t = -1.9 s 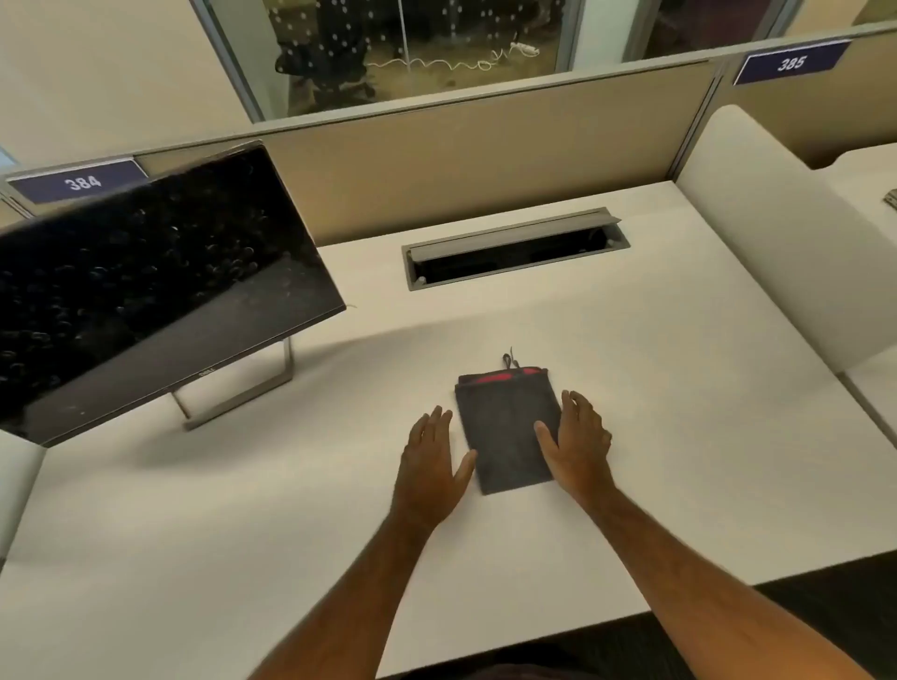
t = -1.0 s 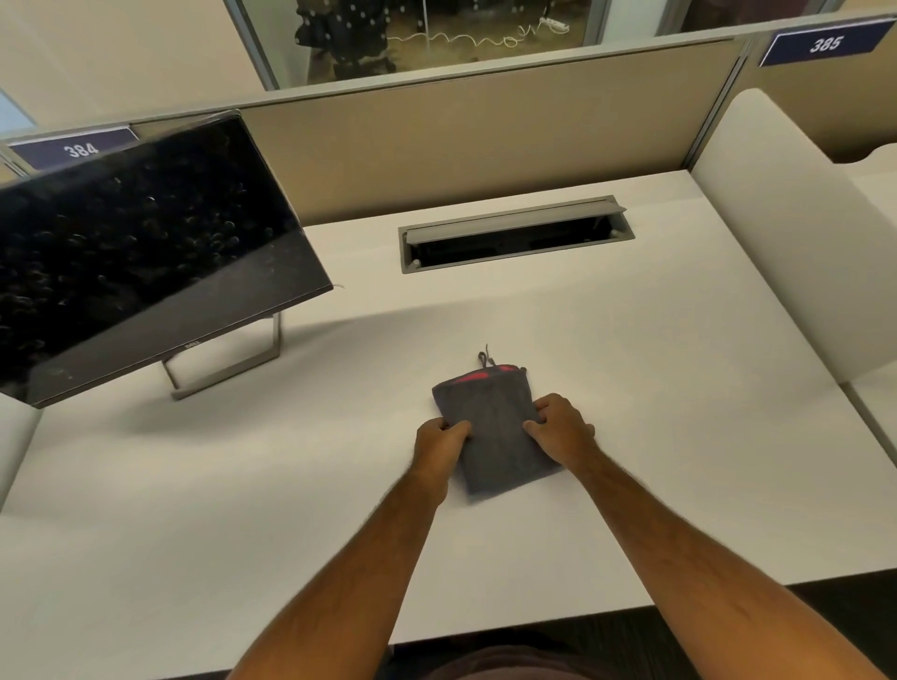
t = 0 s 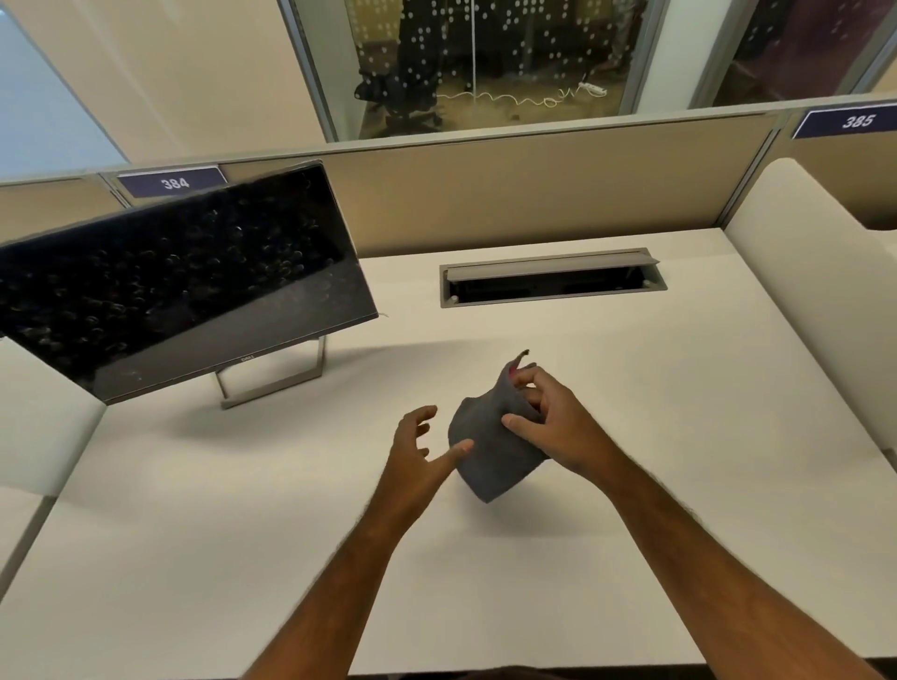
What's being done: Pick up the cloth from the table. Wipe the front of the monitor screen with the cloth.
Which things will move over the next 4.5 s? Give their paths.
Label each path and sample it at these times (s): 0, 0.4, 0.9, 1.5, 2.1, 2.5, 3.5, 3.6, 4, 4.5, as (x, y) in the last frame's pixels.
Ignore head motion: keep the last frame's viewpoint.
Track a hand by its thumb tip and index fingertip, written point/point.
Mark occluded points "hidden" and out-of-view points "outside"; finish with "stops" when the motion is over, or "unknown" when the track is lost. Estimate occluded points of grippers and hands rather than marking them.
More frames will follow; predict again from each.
gray cloth with pink inner side: (498, 435) (483, 474) (454, 452) (419, 440) (281, 370) (129, 293) outside outside outside outside
left hand: (474, 444)/(441, 407) (488, 467)/(475, 424) (448, 436)/(442, 415) (406, 423)/(377, 414) (217, 386)/(175, 362) (29, 345)/outside outside outside outside outside
right hand: (501, 418)/(503, 387) (458, 424)/(451, 404) (486, 379)/(450, 406) (422, 415)/(416, 412) (281, 330)/(294, 334) (118, 275)/(140, 259) outside outside outside outside

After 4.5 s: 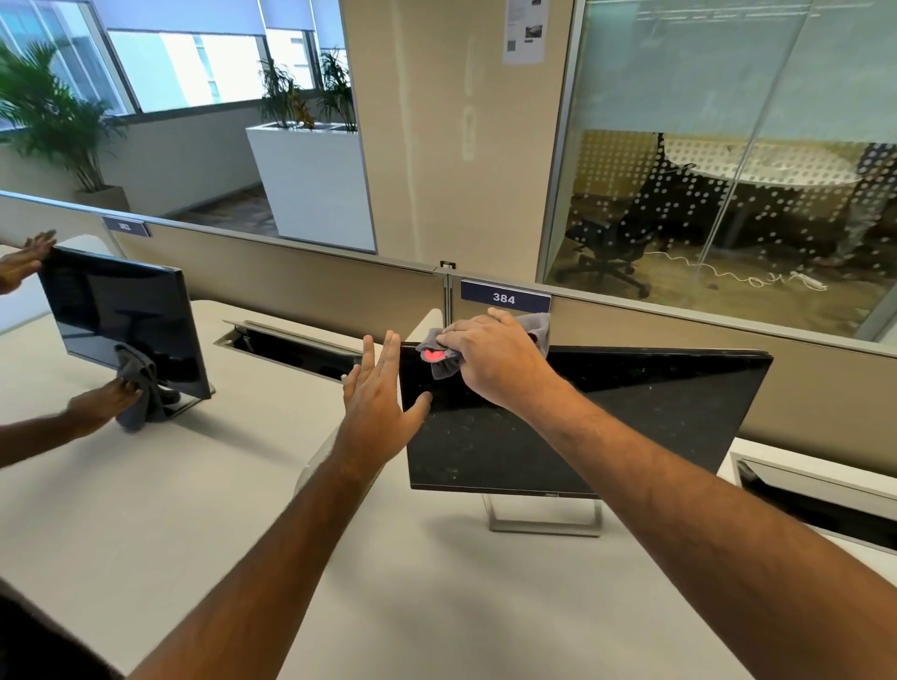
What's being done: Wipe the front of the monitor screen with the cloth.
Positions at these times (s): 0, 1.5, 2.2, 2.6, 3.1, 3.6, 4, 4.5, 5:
gray cloth with pink inner side: (482, 344) (524, 345) (629, 354) (567, 353) (676, 355) (656, 362) (670, 360) (799, 378) (771, 371)
left hand: (429, 391)/(393, 336) (432, 380)/(417, 326) (460, 379)/(444, 333) (509, 381)/(499, 329) (502, 378)/(494, 334) (564, 380)/(545, 334) (582, 383)/(571, 338) (591, 381)/(578, 339) (588, 377)/(577, 337)
right hand: (464, 353)/(441, 339) (499, 359)/(472, 339) (606, 370)/(580, 346) (527, 372)/(516, 341) (637, 371)/(623, 341) (614, 374)/(599, 347) (635, 380)/(616, 346) (744, 377)/(713, 376) (728, 378)/(707, 349)

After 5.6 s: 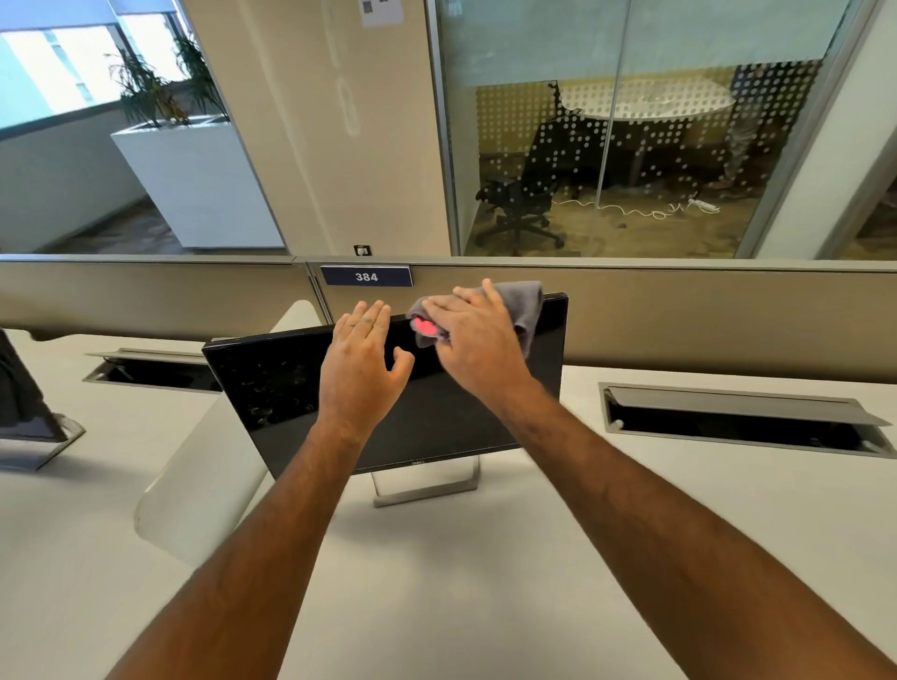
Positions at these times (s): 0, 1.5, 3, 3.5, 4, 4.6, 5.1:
gray cloth with pink inner side: (479, 314) (572, 330) (542, 361) (512, 375) (485, 366) (481, 357) (488, 349)
right hand: (441, 329)/(430, 302) (555, 358)/(540, 322) (521, 384)/(497, 352) (496, 411)/(477, 372) (460, 404)/(440, 368) (469, 400)/(440, 356) (470, 388)/(444, 344)

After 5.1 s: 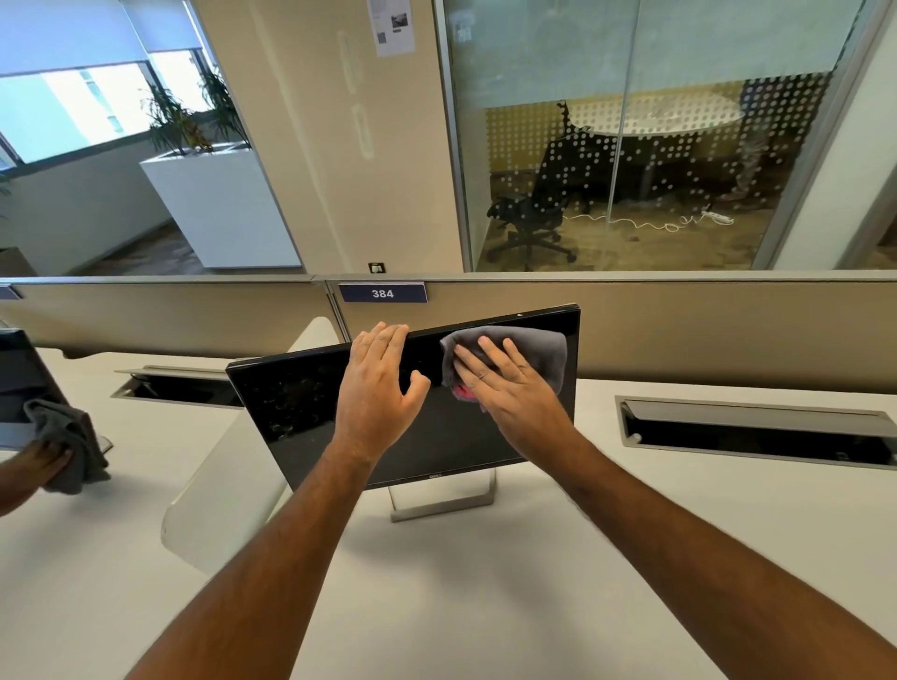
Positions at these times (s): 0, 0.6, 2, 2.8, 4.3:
gray cloth with pink inner side: (505, 362) (506, 358) (422, 377) (410, 393) (382, 373)
left hand: (417, 370)/(400, 330) (351, 375)/(344, 333) (340, 373)/(329, 340) (287, 390)/(281, 347) (248, 384)/(255, 353)
right hand: (486, 401)/(461, 356) (488, 395)/(461, 355) (410, 418)/(380, 376) (409, 431)/(375, 391) (378, 409)/(345, 369)

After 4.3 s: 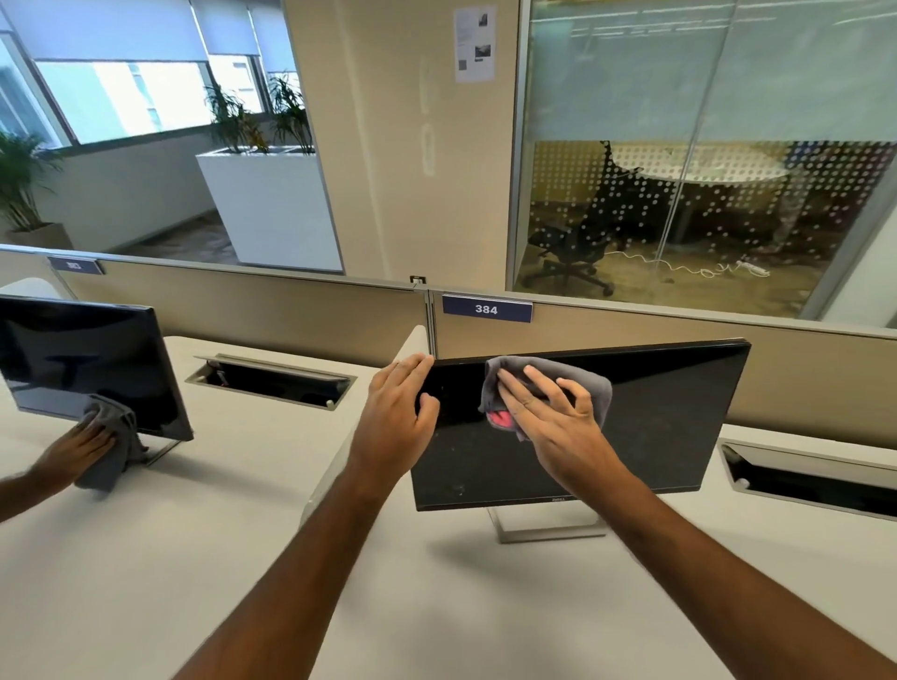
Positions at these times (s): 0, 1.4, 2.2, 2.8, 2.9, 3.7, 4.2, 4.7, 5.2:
gray cloth with pink inner side: (545, 394) (450, 405) (467, 441) (461, 443) (470, 445) (489, 442) (490, 460) (500, 449) (504, 436)
left hand: (424, 391)/(426, 360) (385, 393)/(396, 369) (386, 394)/(392, 365) (398, 417)/(397, 393) (398, 417)/(400, 390) (399, 414)/(402, 389) (398, 418)/(400, 390) stops
right hand: (534, 430)/(509, 385) (433, 456)/(413, 397) (473, 488)/(436, 445) (465, 486)/(429, 443) (475, 490)/(438, 447) (490, 482)/(457, 430) (497, 502)/(457, 452) (513, 490)/(473, 451) (507, 474)/(472, 432)

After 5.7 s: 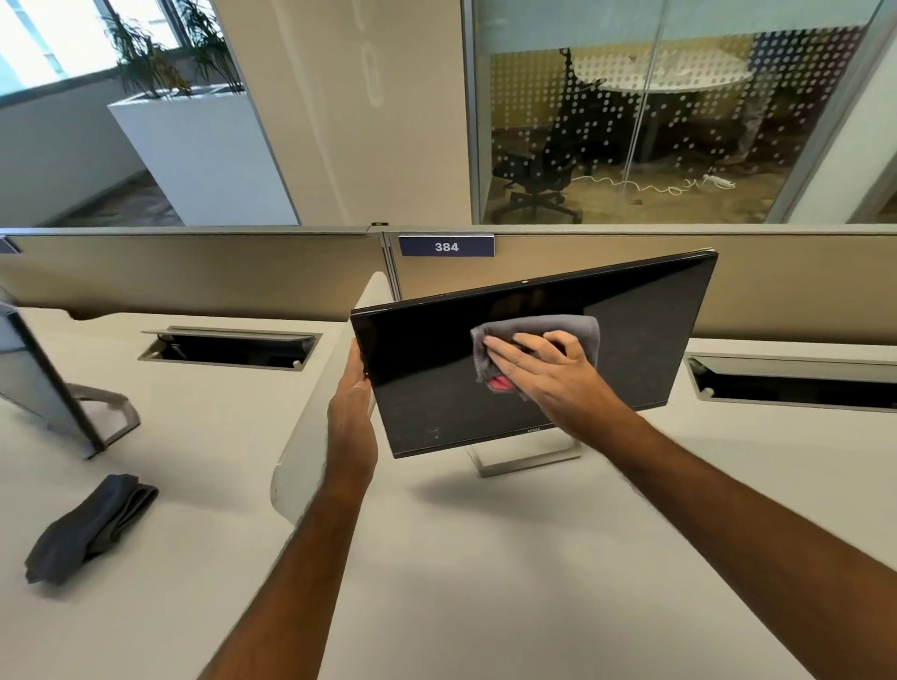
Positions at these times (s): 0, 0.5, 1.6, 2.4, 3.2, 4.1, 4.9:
gray cloth with pink inner side: (535, 352) (570, 340) (607, 358) (644, 336) (634, 352) (702, 356) (731, 294)
left hand: (365, 365)/(349, 341) (364, 364)/(357, 334) (475, 308)/(448, 282) (547, 308)/(530, 271) (546, 308)/(530, 275) stops
right hand: (540, 389)/(500, 349) (573, 380)/(535, 336) (616, 405)/(578, 358) (635, 385)/(610, 333) (640, 389)/(608, 357) (706, 386)/(668, 362) (721, 314)/(699, 287)

